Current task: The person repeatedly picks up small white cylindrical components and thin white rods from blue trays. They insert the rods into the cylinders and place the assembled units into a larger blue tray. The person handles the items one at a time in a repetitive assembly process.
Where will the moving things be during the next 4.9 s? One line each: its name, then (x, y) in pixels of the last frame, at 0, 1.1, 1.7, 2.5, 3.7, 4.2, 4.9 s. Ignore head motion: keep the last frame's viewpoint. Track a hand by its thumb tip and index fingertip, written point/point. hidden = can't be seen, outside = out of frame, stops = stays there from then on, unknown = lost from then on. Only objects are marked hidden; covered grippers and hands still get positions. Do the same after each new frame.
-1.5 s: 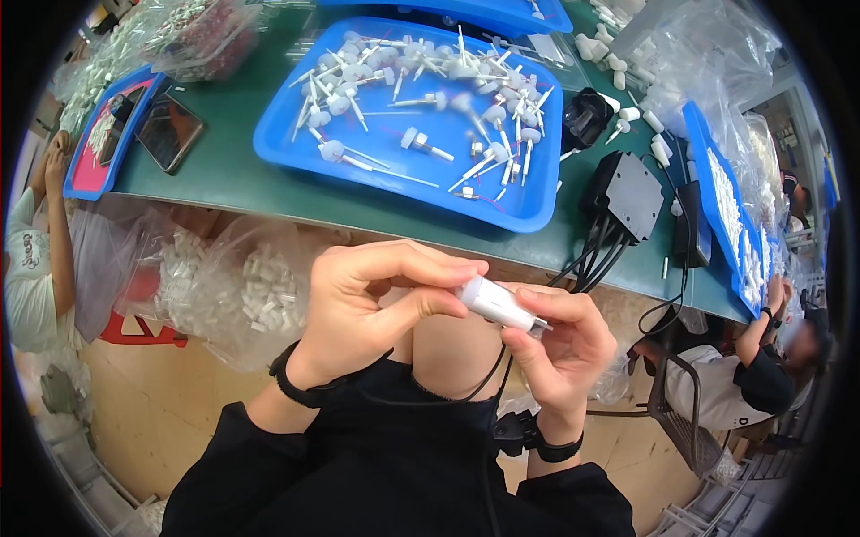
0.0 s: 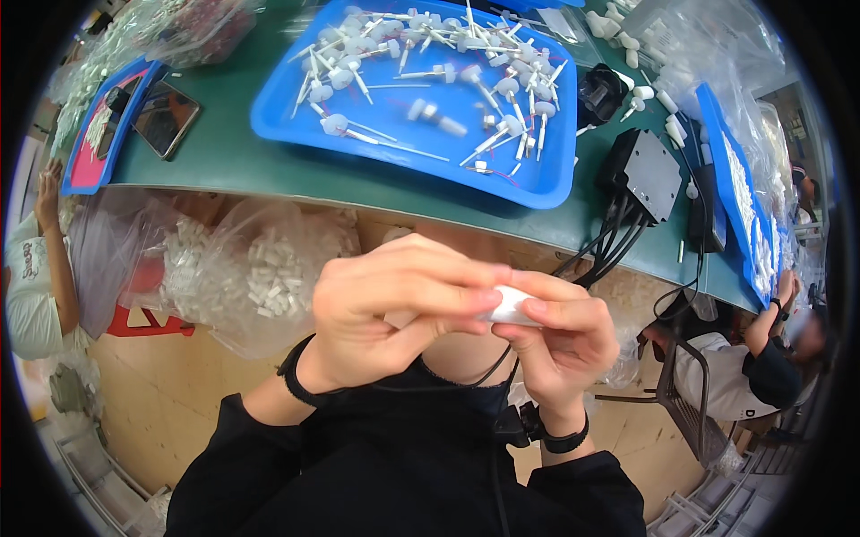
white cylinder assembly with translucent cap: (511, 306) (534, 285) (540, 288) (250, 260) hidden hidden hidden
white rod with translucent cap: (433, 115) (433, 115) (433, 115) (433, 115) (347, 107) (251, 161) (294, 178)
left hand: (477, 322)/(484, 292) (445, 274)/(419, 175) (434, 289)/(437, 239) (226, 254)/(236, 241) (317, 118)/(324, 77) (253, 187)/(227, 164) (277, 192)/(271, 158)
right hand: (498, 321)/(527, 300) (555, 265)/(517, 307) (560, 246)/(536, 304) (460, 284)/(455, 236) (381, 117)/(392, 107) (323, 12)/(322, 15) (590, 3)/(606, 16)

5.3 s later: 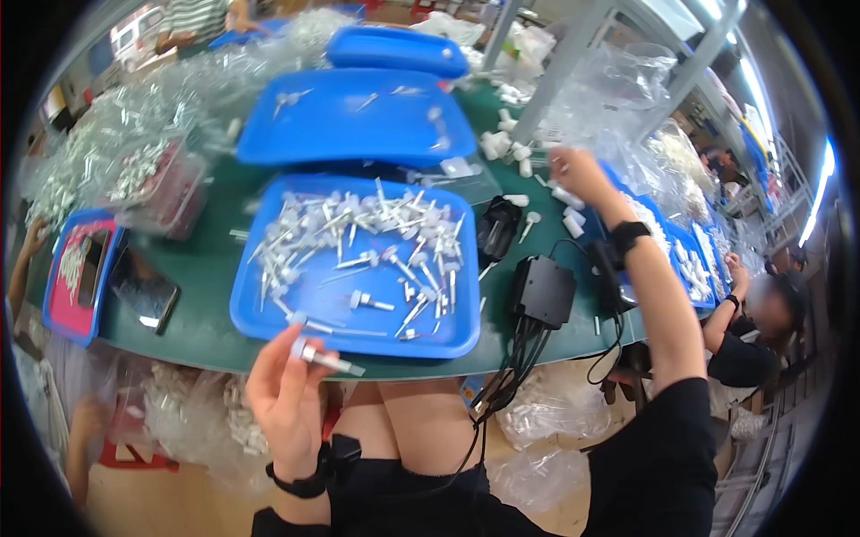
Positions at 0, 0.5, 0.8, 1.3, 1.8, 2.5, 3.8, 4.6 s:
white rod with translucent cap: (320, 357) (357, 356) (371, 355) (398, 403) (411, 412) (428, 416) (396, 423) (398, 422)
white cylindrical sleeve: hidden (560, 221) (575, 177) (475, 407) (470, 409) (465, 415) (432, 422) (431, 417)
left hand: (290, 356)/(292, 321) (334, 368)/(333, 331) (350, 378)/(340, 335) (370, 422)/(364, 380) (398, 422)/(391, 398) (427, 435)/(411, 397) (405, 436)/(389, 409) (417, 430)/(413, 406)
right hand: (558, 172)/(558, 165) (559, 228)/(567, 213) (576, 184)/(585, 178) (469, 414)/(508, 405) (469, 410)/(503, 409) (473, 424)/(520, 403) (438, 430)/(477, 410) (452, 423)/(466, 387)

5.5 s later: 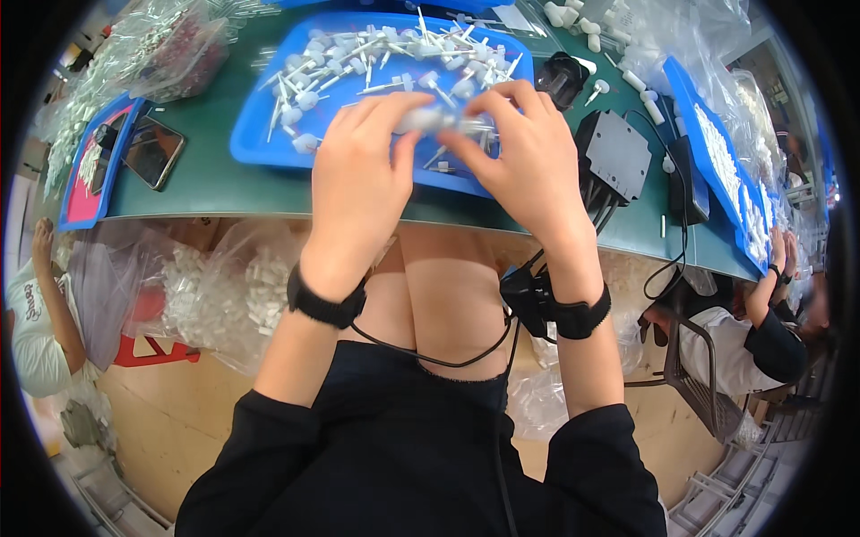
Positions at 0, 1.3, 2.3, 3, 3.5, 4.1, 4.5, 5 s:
white rod with translucent cap: (402, 122) (385, 98) hidden hidden (416, 191) (405, 259) (447, 243) (444, 281)
white cylindrical sleeve: (427, 121) (417, 93) (422, 92) (416, 74) (466, 192) (451, 260) (485, 251) (477, 279)
clear plastic tube: (473, 126) hidden (457, 164) (535, 132) (553, 210) (538, 277) (539, 268) (536, 294)
left hand: (411, 130)/(427, 108) (468, 319)/(467, 335) (402, 110)/(412, 75) (397, 98)/(397, 74) (423, 213)/(449, 171) (442, 287)/(456, 238) (440, 274)/(447, 225) (440, 299)/(435, 277)
right hand: (456, 140)/(480, 107) (386, 371)/(383, 288) (477, 165)/(495, 152) (525, 154)/(536, 124) (536, 235)/(546, 183) (504, 294)/(527, 247) (499, 286)/(514, 246) (474, 308)/(496, 269)

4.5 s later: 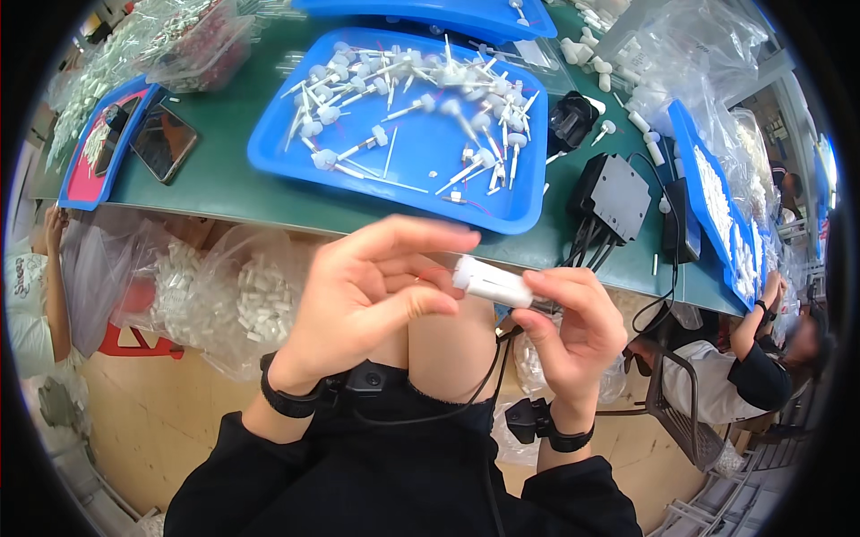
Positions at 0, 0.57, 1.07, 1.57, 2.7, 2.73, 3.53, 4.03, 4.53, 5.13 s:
white rod with translucent cap: (462, 273) (460, 310) (451, 318) (432, 332) (468, 305) (469, 304) (512, 290) (488, 291) (437, 315) (435, 351)
white cylindrical sleeve: (500, 285) (497, 312) (487, 323) (463, 332) (473, 319) (480, 308) (497, 301) (480, 306) (456, 322) (461, 349)
clear plastic tube: (546, 302) (542, 326) hidden hidden hidden hidden hidden hidden hidden hidden
left hand: (455, 303)/(465, 257) (452, 326)/(451, 305) (461, 340)/(457, 299) (432, 350)/(430, 309) (459, 346)/(464, 283) (463, 343)/(471, 265) (434, 338)/(422, 276) (459, 332)/(459, 275) (426, 331)/(437, 303) (428, 366)/(427, 334)
right hand: (506, 316)/(524, 280) (483, 336)/(508, 302) (473, 349)/(491, 331) (458, 349)/(466, 340) (463, 335)/(471, 298) (464, 330)/(470, 291) (535, 268)/(491, 316) (504, 271)/(465, 318) (452, 330)/(440, 326) (450, 371)/(451, 348)

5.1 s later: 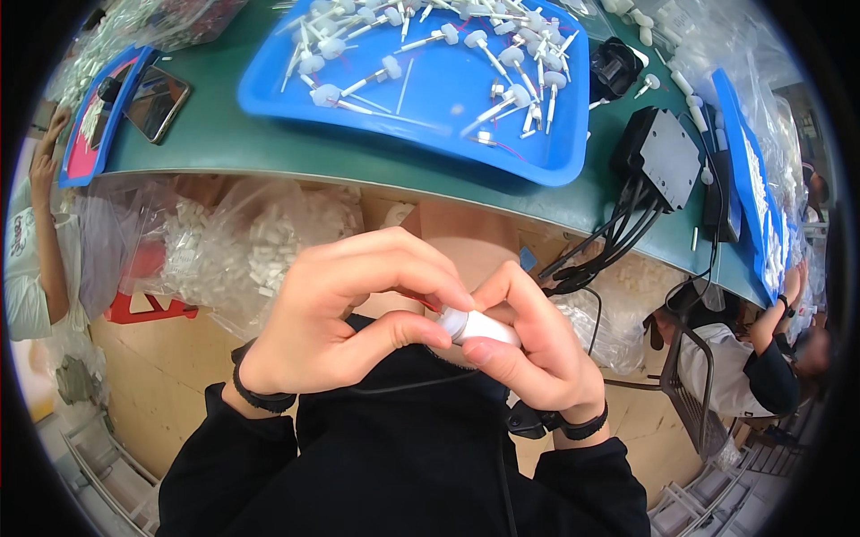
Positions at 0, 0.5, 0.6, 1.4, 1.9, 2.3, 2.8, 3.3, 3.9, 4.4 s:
white rod with translucent cap: (453, 324) (450, 330) (452, 337) (450, 315) (487, 292) (512, 275) (525, 302) (520, 297) (510, 281) (461, 272)
white cylindrical sleeve: (486, 330) (483, 339) (485, 341) (489, 312) (495, 316) (503, 298) (517, 313) (506, 307) (498, 297) (448, 288)
left hand: (444, 341)/(445, 302) (445, 344)/(444, 308) (444, 348)/(448, 316) (448, 330)/(454, 301) (460, 327)/(477, 300) (452, 324)/(430, 164) (440, 315)/(434, 224) (424, 302)/(421, 229) (412, 296)/(412, 236) (459, 299)/(461, 258)
right hand: (469, 348)/(473, 319) (455, 361)/(469, 320) (454, 359)/(468, 316) (459, 330)/(476, 294) (463, 326)/(466, 294) (532, 249)/(506, 330) (540, 288)/(513, 340) (525, 248)/(507, 331) (534, 243)/(497, 317) (525, 233)/(422, 290)

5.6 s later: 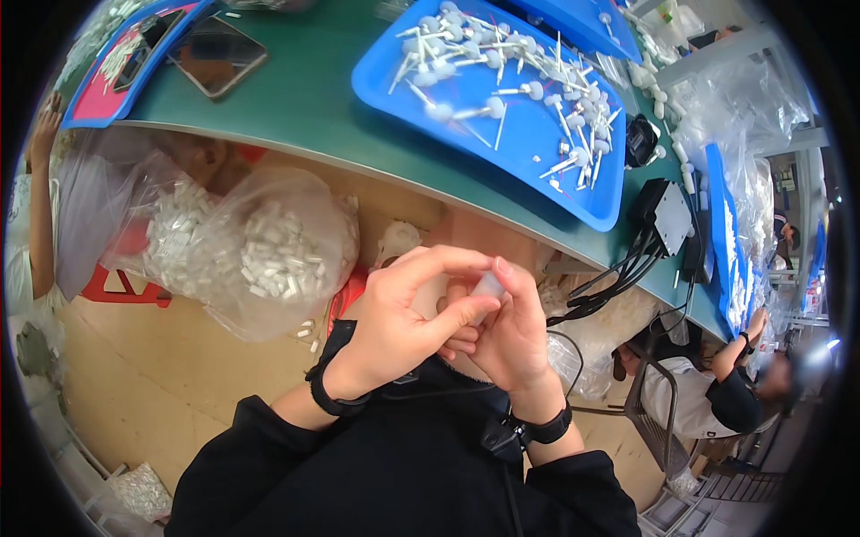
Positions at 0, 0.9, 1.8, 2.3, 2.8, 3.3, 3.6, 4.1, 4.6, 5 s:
white rod with translucent cap: (493, 281) (273, 224) hidden hidden hidden hidden hidden hidden hidden hidden
white cylindrical sleeve: (482, 293) (269, 229) hidden hidden hidden hidden hidden hidden hidden hidden
white rod with translucent cap: (484, 110) (484, 110) (474, 95) (603, 183) (547, 138) (552, 134) (546, 128) (550, 135) (643, 171) (631, 227)
white cylinder with protruding tip: hidden hidden hidden (692, 148) (692, 148) (661, 133) (678, 136) (639, 148) hidden hidden
white cylindrical sleeve: hidden hidden hidden hidden hidden hidden hidden (657, 117) (698, 191) (657, 254)
left hand: (488, 305)/(482, 265) (259, 215)/(262, 216) (362, 289)/(367, 250) (573, 151)/(586, 139) (524, 145)/(534, 117) (536, 143)/(541, 112) (536, 129)/(538, 108) (534, 140)/(537, 112) (617, 182)/(636, 144) (592, 236)/(622, 215)
right hand: (508, 255)/(468, 308) (534, 328)/(483, 333) (491, 100)/(485, 97) (611, 197)/(622, 163) (642, 249)/(648, 237) (667, 142)/(672, 138) (682, 152)/(684, 148) (655, 126)/(657, 123) (696, 214)/(696, 165) (676, 256)/(647, 242)

